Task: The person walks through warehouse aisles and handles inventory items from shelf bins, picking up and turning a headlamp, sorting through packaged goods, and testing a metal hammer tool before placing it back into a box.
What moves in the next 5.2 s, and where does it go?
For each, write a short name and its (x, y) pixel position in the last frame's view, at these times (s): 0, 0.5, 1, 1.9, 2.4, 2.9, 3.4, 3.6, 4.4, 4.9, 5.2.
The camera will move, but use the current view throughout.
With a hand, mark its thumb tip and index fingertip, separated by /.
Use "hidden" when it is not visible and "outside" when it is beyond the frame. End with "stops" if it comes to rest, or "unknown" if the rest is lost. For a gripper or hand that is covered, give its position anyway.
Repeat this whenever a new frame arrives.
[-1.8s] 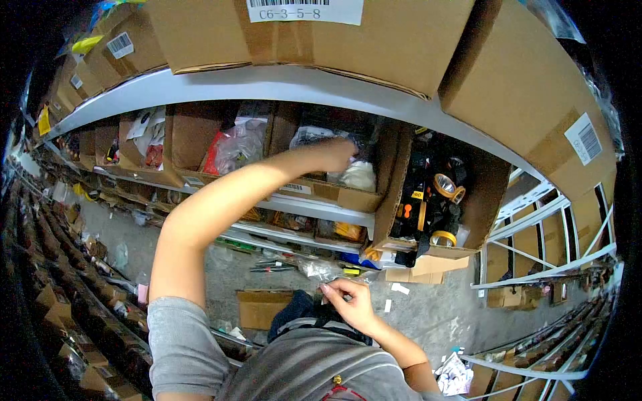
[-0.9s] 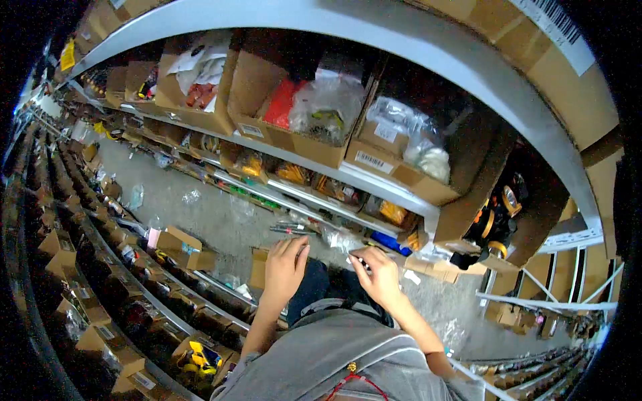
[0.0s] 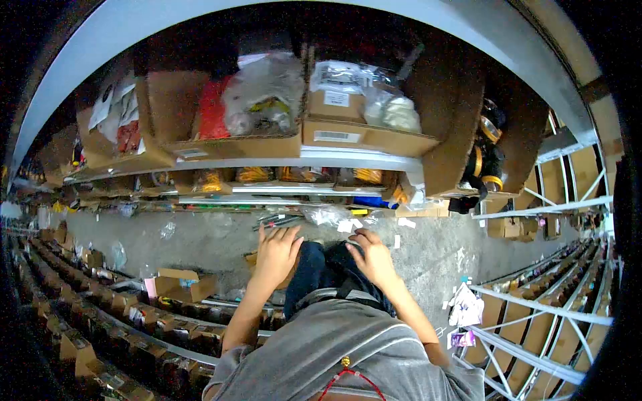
left hand: (301, 240)/(298, 227) (269, 263)/(263, 253) (247, 275)/(240, 268) (264, 259)/(255, 250) (246, 320)/(221, 322) (254, 326)/(231, 328) (286, 235)/(273, 221) (303, 217)/(292, 205) (313, 263)/(304, 255) (309, 304)/(293, 301) (314, 314)/(295, 308)
right hand: (350, 247)/(354, 239) (306, 233)/(308, 223) (283, 242)/(281, 231) (299, 237)/(295, 226) (258, 273)/(250, 263) (266, 283)/(256, 273) (312, 237)/(300, 210) (340, 233)/(334, 204) (330, 239)/(320, 224) (297, 262)/(285, 250) (287, 290)/(275, 282)

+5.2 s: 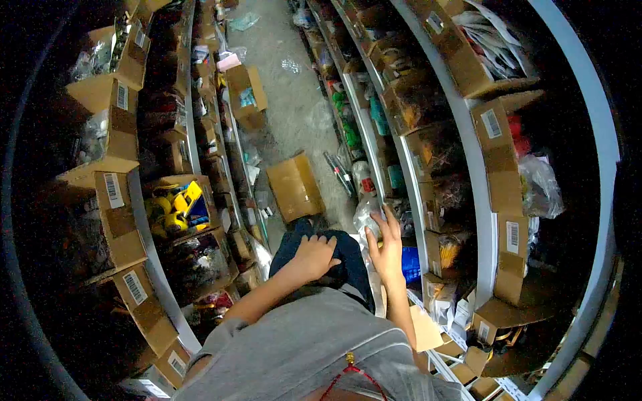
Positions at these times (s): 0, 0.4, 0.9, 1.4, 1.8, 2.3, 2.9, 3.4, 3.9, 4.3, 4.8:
long cardboard box with flaps: (295, 187) (295, 187) (295, 187) (295, 187) (298, 181) (297, 182) (276, 192) (269, 194) (264, 197) (263, 195) (267, 187)
bundle of dark wrapped rolls: (340, 173) (340, 173) (340, 173) (340, 173) (340, 173) (340, 173) (340, 173) (340, 173) (337, 168) (337, 166) (324, 166)
left hand: (338, 263)/(331, 240) (315, 249)/(306, 227) (309, 201)/(304, 204) (315, 199)/(311, 203) (324, 188)/(317, 194) (315, 192)/(310, 195) (276, 206)/(273, 211) (284, 201)/(277, 206) (283, 218)/(277, 217) (283, 217)/(275, 218) (286, 206)/(277, 206)
right hand: (370, 230)/(375, 216) (357, 215)/(363, 201) (337, 191)/(340, 187) (330, 193)/(330, 192) (330, 200)/(329, 200) (333, 200)/(333, 199) (303, 196)/(304, 196) (290, 215)/(290, 212) (336, 183)/(345, 178) (337, 183)/(350, 172) (322, 176)/(331, 168)

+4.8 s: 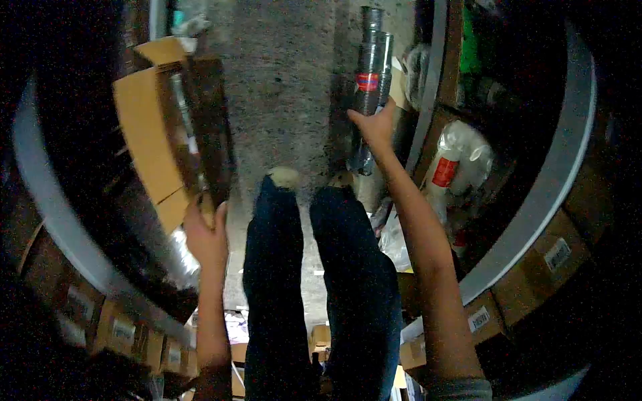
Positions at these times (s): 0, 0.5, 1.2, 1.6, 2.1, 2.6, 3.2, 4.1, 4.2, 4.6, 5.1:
long cardboard box with flaps: (173, 135) (129, 164) (166, 150) (143, 146) stops
bundle of dark wrapped rolls: (369, 85) (169, 133) (181, 136) (168, 141) stops
left hand: (222, 204)/(198, 196) (141, 247)/(139, 226) (194, 219)/(187, 207) (225, 270)/(222, 246) (227, 322)/(216, 296) unknown
right hand: (351, 110)/(382, 95) (128, 209)/(165, 156) (183, 222)/(193, 197) (281, 244)/(280, 225) (355, 296)/(349, 287) outside unknown

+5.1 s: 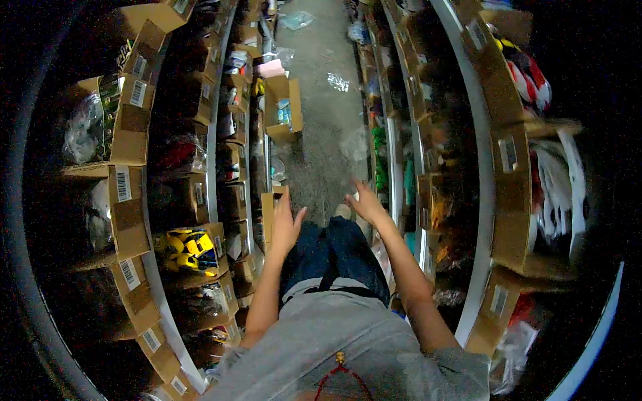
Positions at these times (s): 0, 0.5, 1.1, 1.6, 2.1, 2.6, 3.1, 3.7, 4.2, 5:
left hand: (304, 208)/(285, 188) (312, 152)/(299, 131) (290, 113)/(283, 100) (301, 94)/(294, 89) (310, 69)/(301, 69) (323, 22)/(319, 20) outside outside outside (247, 6)/(239, 11)
right hand: (345, 197)/(354, 178) (338, 153)/(347, 139) (321, 91)/(333, 86) (311, 63)/(319, 60) (314, 42)/(320, 42) (328, 17)/(333, 19) outside outside outside outside

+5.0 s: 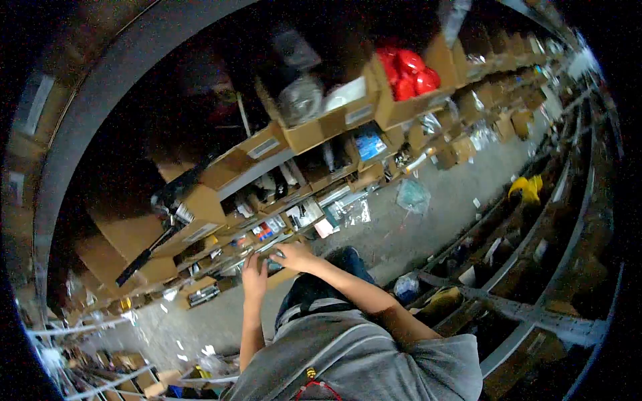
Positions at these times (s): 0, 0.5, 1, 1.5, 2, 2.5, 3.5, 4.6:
left hand: (265, 262)/(258, 253) (322, 223)/(312, 202) (357, 212)/(351, 192) (345, 215)/(335, 194) (347, 224)/(332, 201) unknown
right hand: (272, 259)/(274, 249) (333, 218)/(335, 207) (373, 203)/(375, 195) (356, 208)/(359, 198) (397, 231)/(400, 214) (394, 226)/(401, 201) (373, 236)/(375, 211) (275, 287)/(261, 268)

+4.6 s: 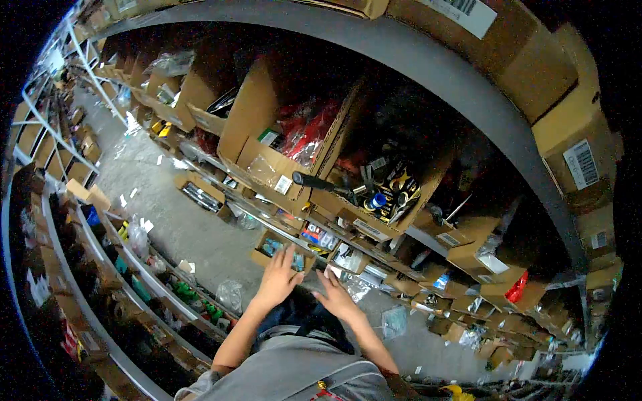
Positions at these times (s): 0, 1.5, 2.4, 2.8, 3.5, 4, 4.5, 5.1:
metal hammer with black grip: (326, 185) (327, 190) (432, 192) (429, 204) (469, 199) (458, 199) (410, 232) (380, 253)
metal hammer with steel shaft: hidden hidden (377, 149) (376, 156) (419, 130) (414, 131) (408, 151) (397, 167)
left hand: (301, 274)/(291, 246) (265, 250)/(268, 222) (268, 257)/(271, 229) (270, 264)/(274, 237) (272, 273)/(287, 250) (278, 263)/(295, 243) (305, 177)/(333, 158) (379, 136)/(388, 138)
right hand: (315, 293)/(320, 270) (313, 192)/(326, 169) (476, 198)/(451, 186) (464, 199)/(443, 197) (522, 223)/(498, 212) (503, 216)/(483, 212) (410, 239)/(409, 240) (377, 258)/(377, 255)

